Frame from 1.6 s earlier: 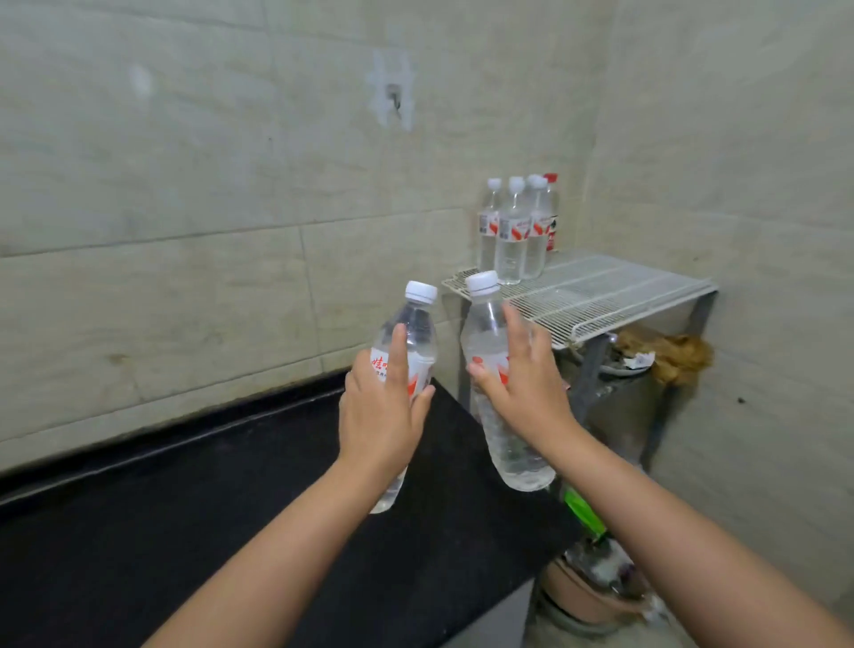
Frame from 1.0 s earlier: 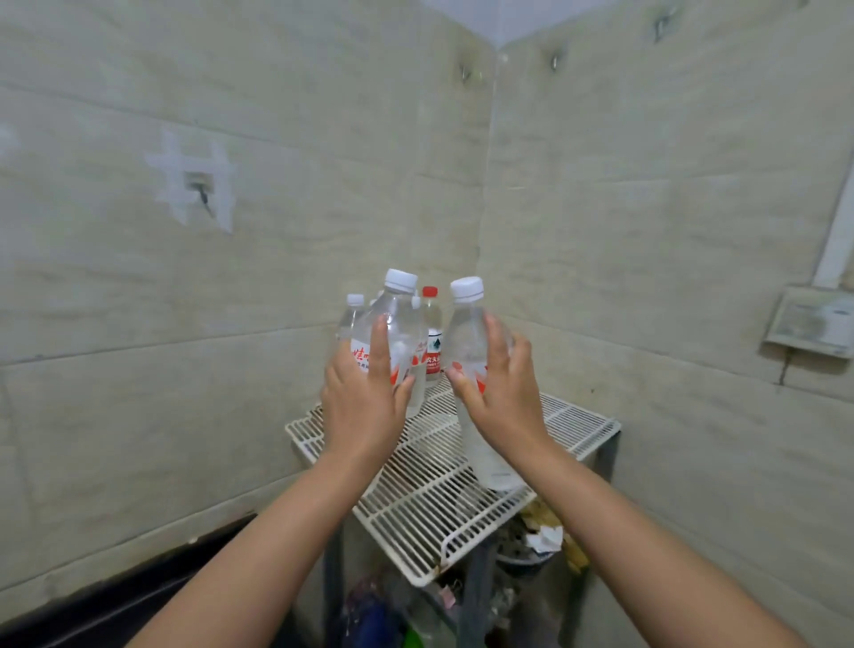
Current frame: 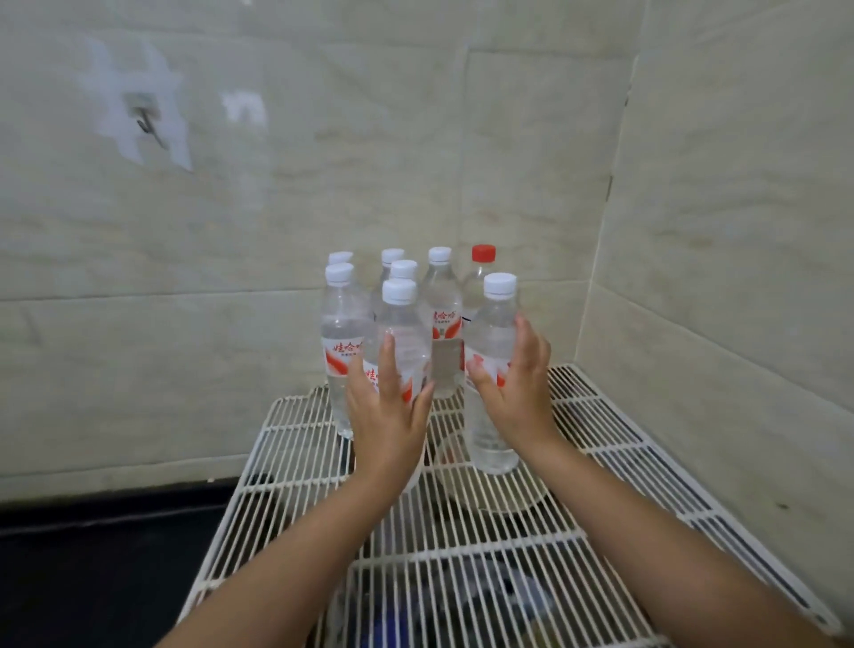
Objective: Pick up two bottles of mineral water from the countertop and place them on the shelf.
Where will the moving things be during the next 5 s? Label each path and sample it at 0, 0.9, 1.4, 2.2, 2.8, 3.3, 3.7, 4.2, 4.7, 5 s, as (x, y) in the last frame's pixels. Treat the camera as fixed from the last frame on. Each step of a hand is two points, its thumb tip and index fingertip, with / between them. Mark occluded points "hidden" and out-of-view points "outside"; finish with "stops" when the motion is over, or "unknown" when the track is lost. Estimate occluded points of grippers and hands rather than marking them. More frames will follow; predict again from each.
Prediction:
white-capped clear water bottle: (398, 387) (386, 400) (389, 402) (460, 349) (456, 350) (458, 350) (450, 358) hidden hidden hidden
white-capped clear water bottle: (494, 377) (499, 381) (500, 385) (518, 341) (503, 342) (505, 342) (503, 331) hidden hidden hidden
left hand: (441, 374)/(397, 321) (385, 310)/(363, 264) (401, 310)/(395, 269) (480, 275)/(457, 249) (456, 272)/(454, 276) (459, 281)/(457, 245) (281, 329)/(276, 297) outside unknown
right hand: (468, 361)/(509, 313) (499, 316)/(523, 265) (474, 283)/(509, 298) (521, 283)/(498, 273) (486, 277)/(476, 252) (483, 286)/(477, 244) (396, 283)/(393, 257) outside unknown

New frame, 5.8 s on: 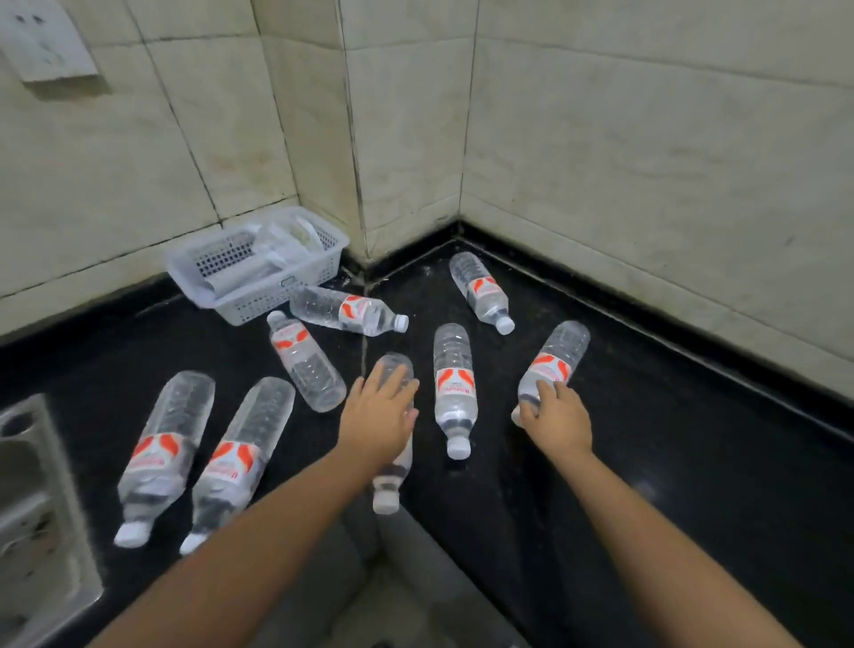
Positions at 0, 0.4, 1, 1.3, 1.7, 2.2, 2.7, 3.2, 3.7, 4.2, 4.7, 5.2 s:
white-capped clear water bottle: (455, 387) (454, 385) (459, 391) (496, 408) (570, 467) (579, 470) (550, 516) outside hidden hidden hidden hidden
white-capped clear water bottle: (552, 369) (551, 371) (584, 423) (669, 493) (699, 528) (709, 550) outside outside hidden hidden hidden hidden
left hand: (414, 403)/(415, 372) (470, 395)/(474, 367) (456, 414)/(493, 394) (537, 435)/(528, 402) (626, 438)/(582, 416) (622, 469)/(607, 408) (602, 514)/(597, 449) outside unknown
right hand: (527, 402)/(539, 386) (511, 366)/(558, 349) (595, 443)/(603, 388) (687, 488)/(657, 449) (723, 488)/(700, 465) (688, 503)/(723, 463) (674, 590)/(735, 545) outside unknown

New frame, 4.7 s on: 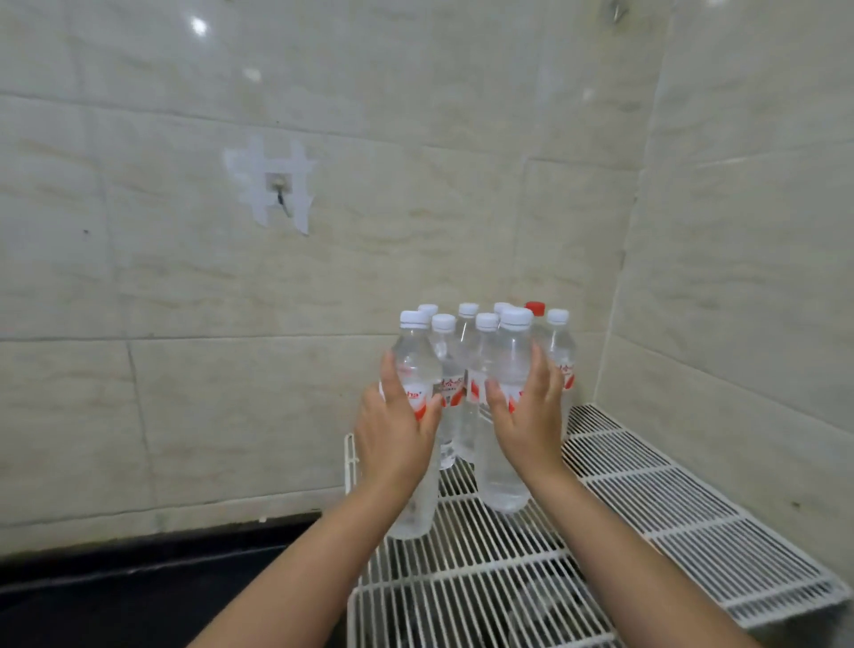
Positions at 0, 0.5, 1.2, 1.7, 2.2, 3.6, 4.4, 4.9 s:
white-capped clear water bottle: (412, 425) (451, 421) (449, 431) (446, 434) (451, 431) (457, 410) stops
white-capped clear water bottle: (507, 412) (516, 417) (519, 420) (520, 423) (517, 422) (507, 409) stops
left hand: (437, 388)/(383, 341) (484, 414)/(451, 370) (455, 359)/(458, 329) (465, 351)/(456, 328) (469, 358)/(457, 348) (412, 367)/(416, 339) unknown
right hand: (485, 380)/(529, 337) (502, 395)/(531, 356) (508, 343)/(516, 351) (503, 347)/(504, 338) (506, 352)/(497, 326) (488, 364)/(484, 334) unknown

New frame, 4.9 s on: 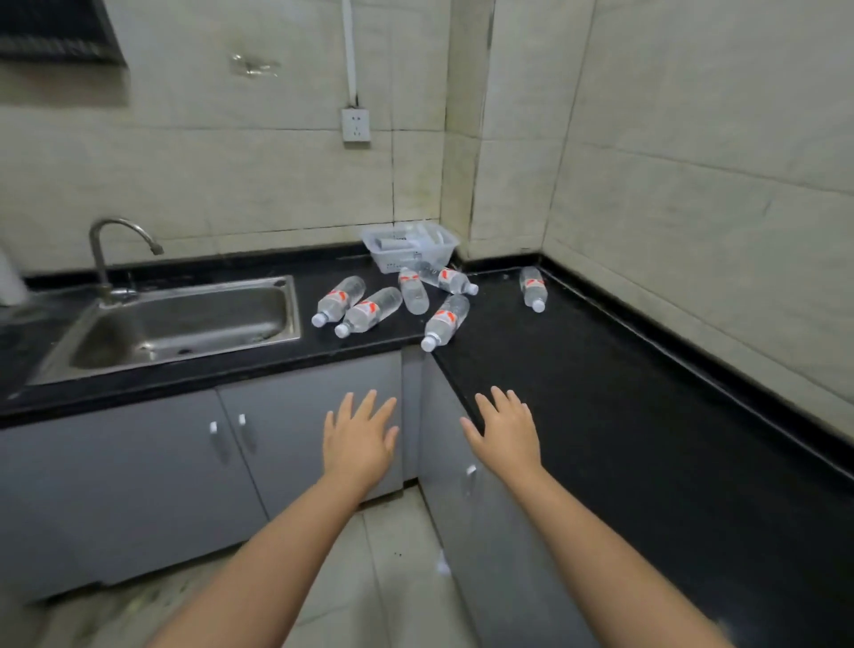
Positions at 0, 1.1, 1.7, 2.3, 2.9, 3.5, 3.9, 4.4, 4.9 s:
white-capped clear water bottle: (370, 311) (367, 305) (378, 304) (507, 362) (509, 367) (673, 414) outside hidden hidden
white-capped clear water bottle: (446, 322) (438, 321) (456, 330) (579, 427) (575, 427) (746, 523) outside hidden hidden
left hand: (394, 422)/(390, 391) (385, 312)/(375, 289) (387, 316)/(384, 291) (505, 371)/(524, 383) (529, 376)/(537, 345) (694, 438)/(744, 398) outside unknown
right hand: (464, 417)/(478, 390) (436, 326)/(423, 318) (433, 329)/(446, 307) (568, 400)/(607, 391) (560, 410)/(596, 388) (733, 483)/(832, 477) unknown

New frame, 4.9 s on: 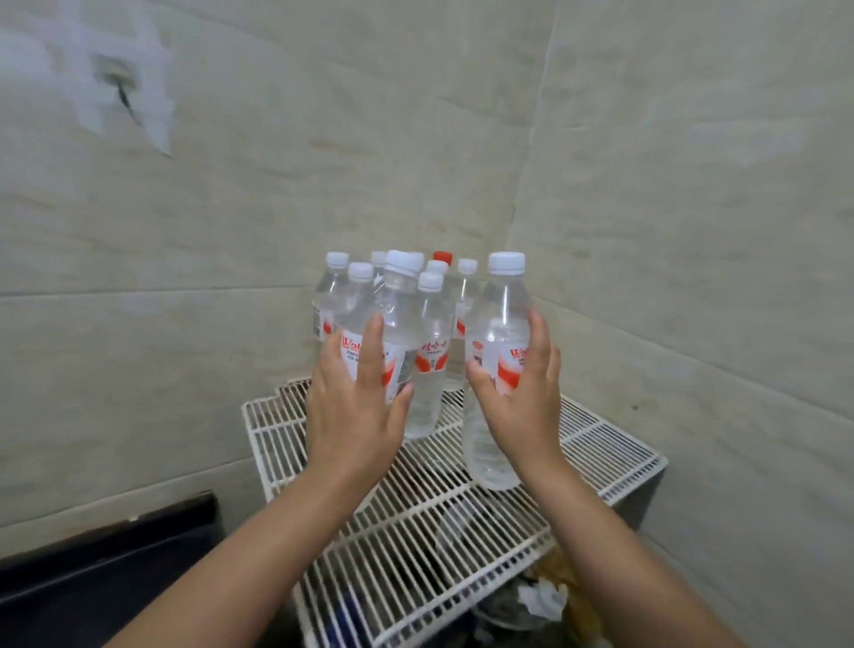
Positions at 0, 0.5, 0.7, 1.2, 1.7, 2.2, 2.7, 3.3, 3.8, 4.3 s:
white-capped clear water bottle: (380, 378) (483, 375) (486, 369) (504, 374) (493, 378) (479, 377) (485, 380) (489, 356) (462, 352) (474, 346)
white-capped clear water bottle: (499, 371) (529, 355) (527, 358) (545, 364) (549, 365) (550, 364) (546, 369) (530, 350) (496, 344) (506, 340)
left hand: (414, 379)/(382, 301) (504, 367)/(500, 320) (510, 366)/(506, 326) (517, 304)/(483, 267) (502, 307)/(490, 286) (493, 293)/(466, 293) (497, 314)/(490, 294) (507, 290)/(491, 282) (472, 290)/(455, 278) (449, 338)/(442, 324)
right hand: (463, 360)/(522, 302) (513, 346)/(541, 304) (509, 351)/(538, 310) (536, 309)/(547, 288) (518, 289)/(556, 299) (525, 304)/(558, 307) (532, 305)/(518, 288) (520, 289)/(510, 275) (481, 286)/(473, 266) (482, 337)/(485, 296)

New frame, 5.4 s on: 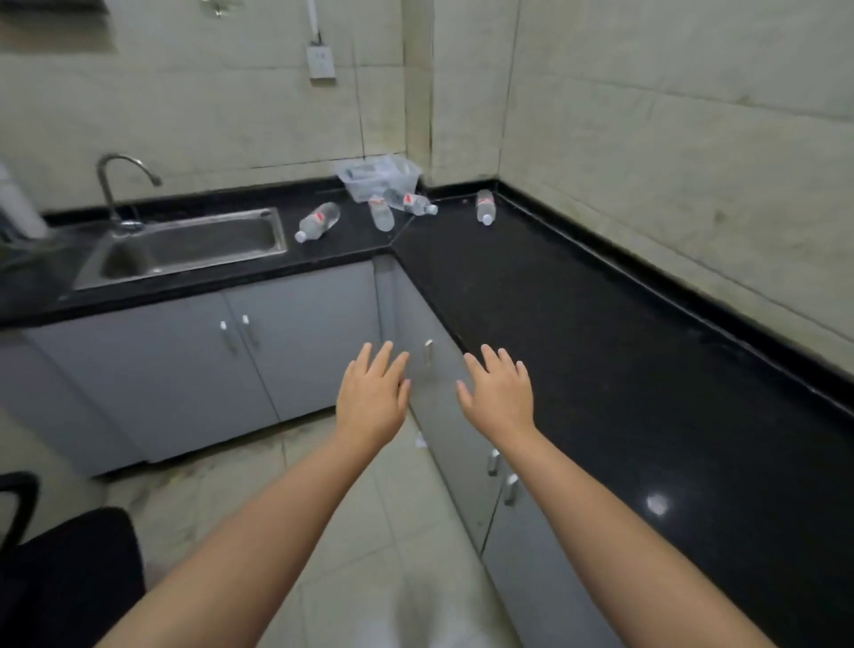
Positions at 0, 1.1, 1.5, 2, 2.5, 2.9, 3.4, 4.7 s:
white-capped clear water bottle: (318, 222) (318, 222) (318, 223) (326, 230) (331, 229) (327, 232) (328, 239) (751, 234)
white-capped clear water bottle: (382, 212) (382, 212) (376, 211) (387, 224) (392, 229) (393, 230) (382, 251) outside
left hand: (406, 374)/(401, 344) (298, 221)/(297, 212) (323, 212)/(315, 205) (330, 224)/(347, 221) (340, 214)/(330, 204) (339, 221)/(330, 206) (343, 230)/(349, 214) (820, 235)/outside
right hand: (460, 377)/(469, 346) (352, 216)/(360, 210) (367, 207)/(377, 200) (372, 215)/(375, 202) (371, 224)/(375, 207) (372, 225)/(374, 208) (365, 237)/(378, 218) outside

